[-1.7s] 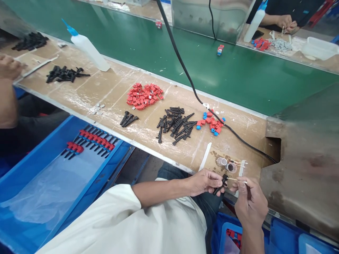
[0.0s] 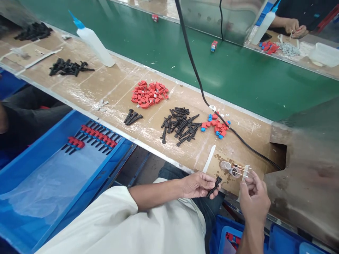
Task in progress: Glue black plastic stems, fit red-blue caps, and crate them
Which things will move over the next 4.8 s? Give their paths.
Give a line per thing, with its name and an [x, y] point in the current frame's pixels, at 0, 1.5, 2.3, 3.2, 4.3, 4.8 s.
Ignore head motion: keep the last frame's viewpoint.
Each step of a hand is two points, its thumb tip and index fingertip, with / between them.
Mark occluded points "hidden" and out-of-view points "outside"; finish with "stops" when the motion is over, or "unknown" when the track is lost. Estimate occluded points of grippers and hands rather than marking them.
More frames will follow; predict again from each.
black plastic stem: [215, 186] [182, 156] [187, 162] [193, 163] [188, 160] [190, 166]
red-blue cap: hidden [206, 139] [206, 168] [206, 168] [203, 163] [204, 164]
left hand: [216, 186]/[219, 189] [182, 152]/[189, 154] [187, 156]/[194, 159] [195, 159]/[199, 162] [190, 155]/[195, 157] [195, 163]/[193, 164]
right hand: [245, 180]/[250, 171] [203, 139]/[204, 136] [204, 171]/[205, 163] [211, 165]/[205, 167] [208, 163]/[207, 162] [205, 168]/[206, 161]

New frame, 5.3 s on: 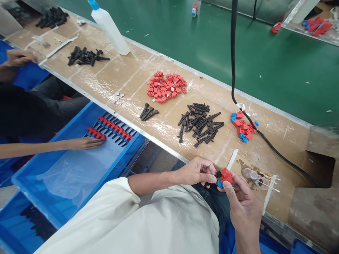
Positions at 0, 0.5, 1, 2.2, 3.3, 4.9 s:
black plastic stem: [215, 179] [216, 176] [220, 186] [217, 216] hidden hidden
red-blue cap: [225, 178] [222, 178] [219, 199] [222, 247] outside outside
left hand: [222, 182]/[213, 177] [219, 183]/[212, 178] [216, 193]/[212, 193] [214, 252]/[212, 226] outside outside
right hand: [225, 181]/[225, 173] [222, 182]/[224, 173] [219, 204]/[220, 189] [214, 239]/[218, 233] outside outside

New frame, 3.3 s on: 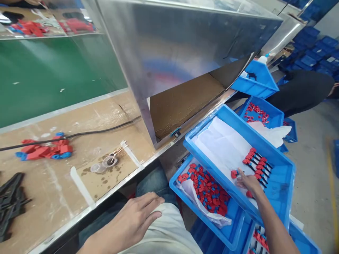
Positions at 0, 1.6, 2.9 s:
red-blue cap: [234, 174] [243, 165] [249, 176]
blue crate with white liner: [241, 161] [241, 161] [246, 176]
left hand: [158, 212]/[167, 205] [164, 216]/[172, 211] [178, 181]/[181, 172]
right hand: [240, 170]/[240, 179] [247, 170]/[246, 165] [224, 190]/[219, 186]

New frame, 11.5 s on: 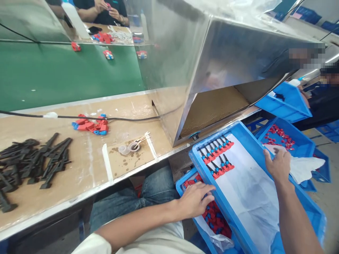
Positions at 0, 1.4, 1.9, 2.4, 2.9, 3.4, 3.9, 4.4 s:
blue crate with white liner: [254, 194] [251, 180] stops
left hand: [213, 197]/[216, 190] [190, 201]/[192, 206] [186, 203]/[187, 207] [167, 202]/[170, 202] [183, 192]/[181, 196] [188, 190]/[185, 195] [187, 187]/[184, 193] [185, 186]/[182, 191]
right hand: [262, 150]/[267, 150] [226, 167]/[225, 168] [232, 164]/[230, 167] [215, 169]/[216, 176] [232, 162]/[230, 163] [232, 163]/[229, 164] [234, 163]/[233, 166] unknown

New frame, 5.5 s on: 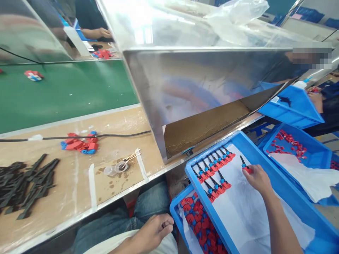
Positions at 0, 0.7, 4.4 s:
black plastic stem: [243, 160] [232, 146] hidden
red-blue cap: [247, 169] [237, 152] hidden
left hand: [174, 227]/[172, 231] [172, 224]/[172, 225] outside/[17, 189]
right hand: [242, 170]/[244, 171] [240, 155]/[240, 155] [128, 160]/[144, 155]

